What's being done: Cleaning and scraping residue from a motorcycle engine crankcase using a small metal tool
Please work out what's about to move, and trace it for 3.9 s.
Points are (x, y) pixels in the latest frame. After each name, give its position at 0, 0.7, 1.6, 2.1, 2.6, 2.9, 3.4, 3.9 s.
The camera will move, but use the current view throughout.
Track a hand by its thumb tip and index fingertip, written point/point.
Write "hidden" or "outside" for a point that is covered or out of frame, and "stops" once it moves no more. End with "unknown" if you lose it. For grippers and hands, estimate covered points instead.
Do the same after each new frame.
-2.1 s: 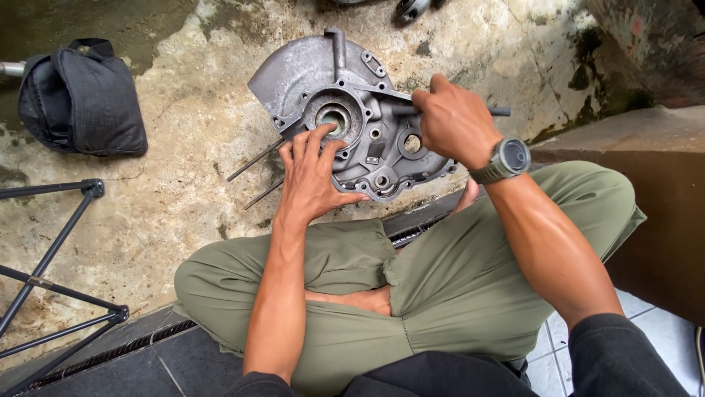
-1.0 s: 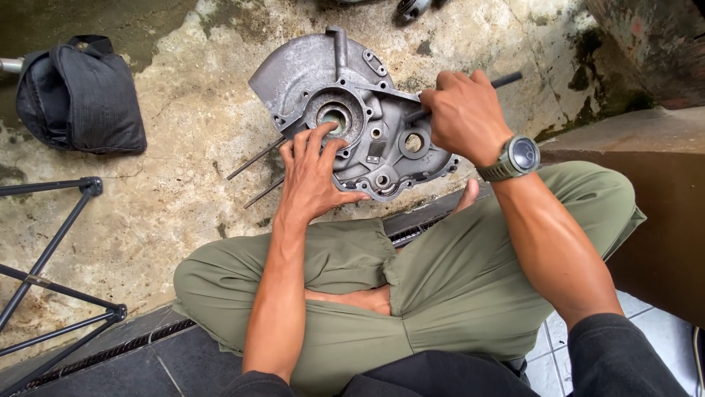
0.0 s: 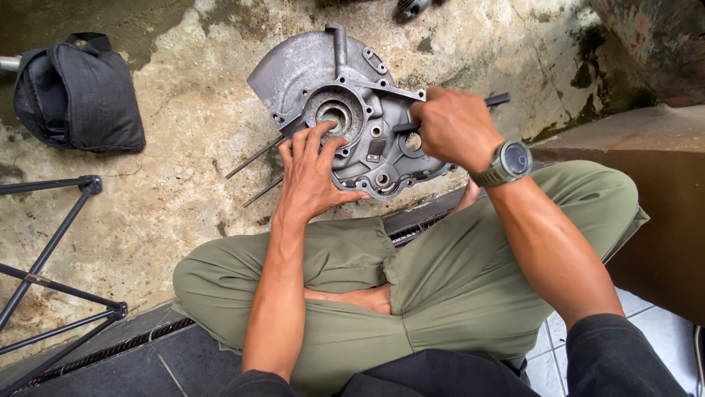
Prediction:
thin black scraping tool: (452, 114) (459, 93) (438, 102) (426, 123) (437, 118) (432, 129) (411, 161) (430, 136)
left hand: (364, 198)/(346, 144) (362, 202)/(347, 143) (364, 197)/(346, 144) (366, 198)/(347, 144) (366, 198)/(346, 144) (365, 199)/(347, 144) (366, 198)/(347, 146) (333, 189)/(288, 123)
right hand: (432, 113)/(422, 127) (440, 110)/(434, 108) (427, 113)/(413, 126) (414, 143)/(400, 160) (423, 133)/(412, 146) (411, 141)/(403, 156) (391, 155)/(375, 166) (404, 151)/(398, 149)

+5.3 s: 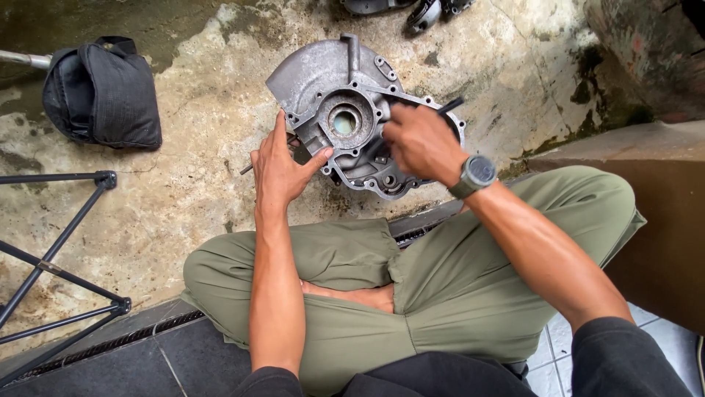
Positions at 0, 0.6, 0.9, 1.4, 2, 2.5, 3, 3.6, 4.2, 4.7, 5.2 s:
grey metal crankcase half: (363, 119) (362, 117) (360, 115) (362, 117) (362, 118) (361, 118) (360, 117) (362, 117) (361, 119) (357, 116) (363, 104)
thin black scraping tool: (419, 125) (420, 117) (427, 107) (424, 108) (413, 123) (417, 115) (418, 117) (418, 117) (435, 110) (439, 115) (454, 77)
left hand: (333, 152)/(284, 114) (332, 149)/(282, 111) (334, 150)/(282, 109) (332, 155)/(282, 114) (332, 153)/(282, 114) (332, 151)/(281, 115) (330, 150)/(280, 114) (303, 150)/(280, 117) (296, 130)/(277, 115) stops
right hand: (395, 136)/(392, 136) (395, 131)/(395, 129) (398, 123)/(401, 123) (393, 125)/(401, 126) (384, 138)/(390, 140) (385, 132)/(392, 133) (385, 137)/(393, 135) (385, 136)/(392, 134) (409, 131)/(407, 118) (442, 128)/(442, 113) (454, 88)/(446, 75)

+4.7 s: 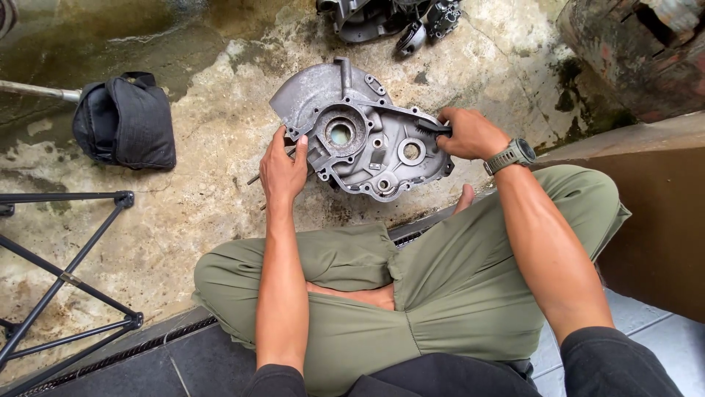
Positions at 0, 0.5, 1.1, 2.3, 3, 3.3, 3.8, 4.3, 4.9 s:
grey metal crankcase half: (360, 131) (366, 121) (376, 111) stops
thin black scraping tool: (438, 129) (450, 93) (466, 49) (436, 31) (391, 159) (392, 154) (390, 172) (380, 168) (374, 173)
left hand: (302, 138)/(285, 128) (306, 141)/(292, 136) (333, 157)/(318, 160) (315, 148)/(281, 158) (335, 144)/(296, 128) (346, 144)/(297, 126) (350, 144)/(299, 130) (340, 141)/(299, 131) (338, 145)/(295, 131)
right hand: (441, 141)/(441, 127) (450, 103)/(443, 92) (449, 45)/(440, 40) (403, 33)/(385, 22) (391, 158)/(387, 150) (396, 159)/(385, 145) (391, 176)/(385, 165) (377, 172)/(366, 162) (372, 172)/(364, 167)

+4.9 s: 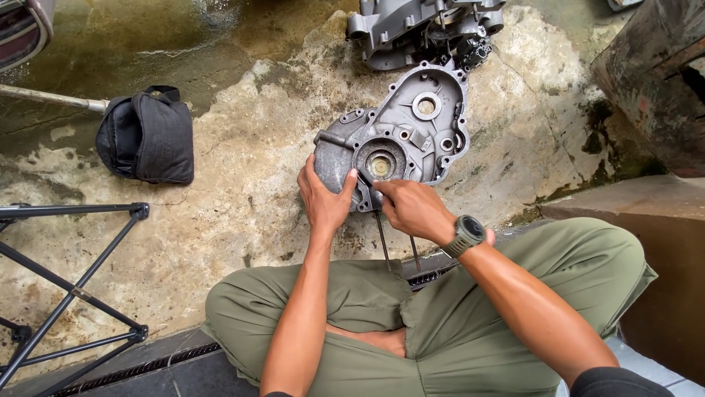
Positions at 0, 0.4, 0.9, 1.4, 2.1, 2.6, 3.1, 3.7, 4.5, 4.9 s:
thin black scraping tool: (390, 203) (395, 209) (391, 203) (397, 227) (385, 217) (393, 230) (394, 231) (395, 230) (390, 222) (391, 221)
right hand: (388, 202)/(380, 196) (393, 209)/(387, 208) (388, 203)/(380, 197) (392, 227)/(386, 211) (385, 215)/(381, 196) (392, 227)/(382, 205) (393, 224)/(381, 205) (391, 226)/(381, 206) (387, 218)/(380, 195) (390, 216)/(381, 195)

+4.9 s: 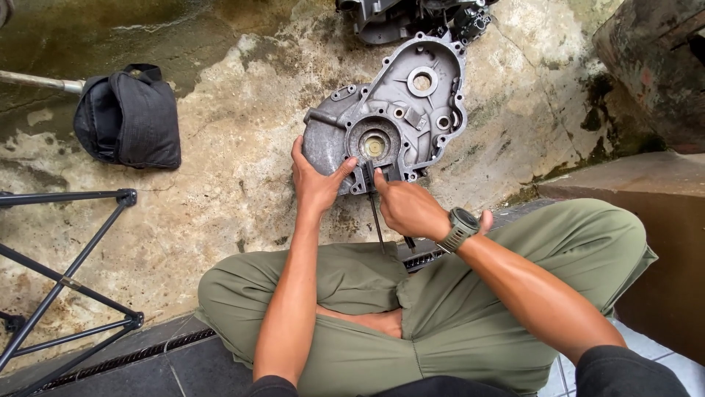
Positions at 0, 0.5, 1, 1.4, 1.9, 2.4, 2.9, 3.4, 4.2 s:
thin black scraping tool: (388, 205) (394, 219) (387, 206) (392, 214) (386, 207) (393, 220) (386, 207) (394, 217) (391, 216)
right hand: (387, 200)/(378, 178) (392, 215)/(383, 189) (386, 203)/(379, 177) (390, 212)/(382, 187) (387, 203)/(377, 176) (391, 214)/(381, 194) (384, 204)/(377, 179) (391, 212)/(381, 191) (390, 211)/(381, 189)

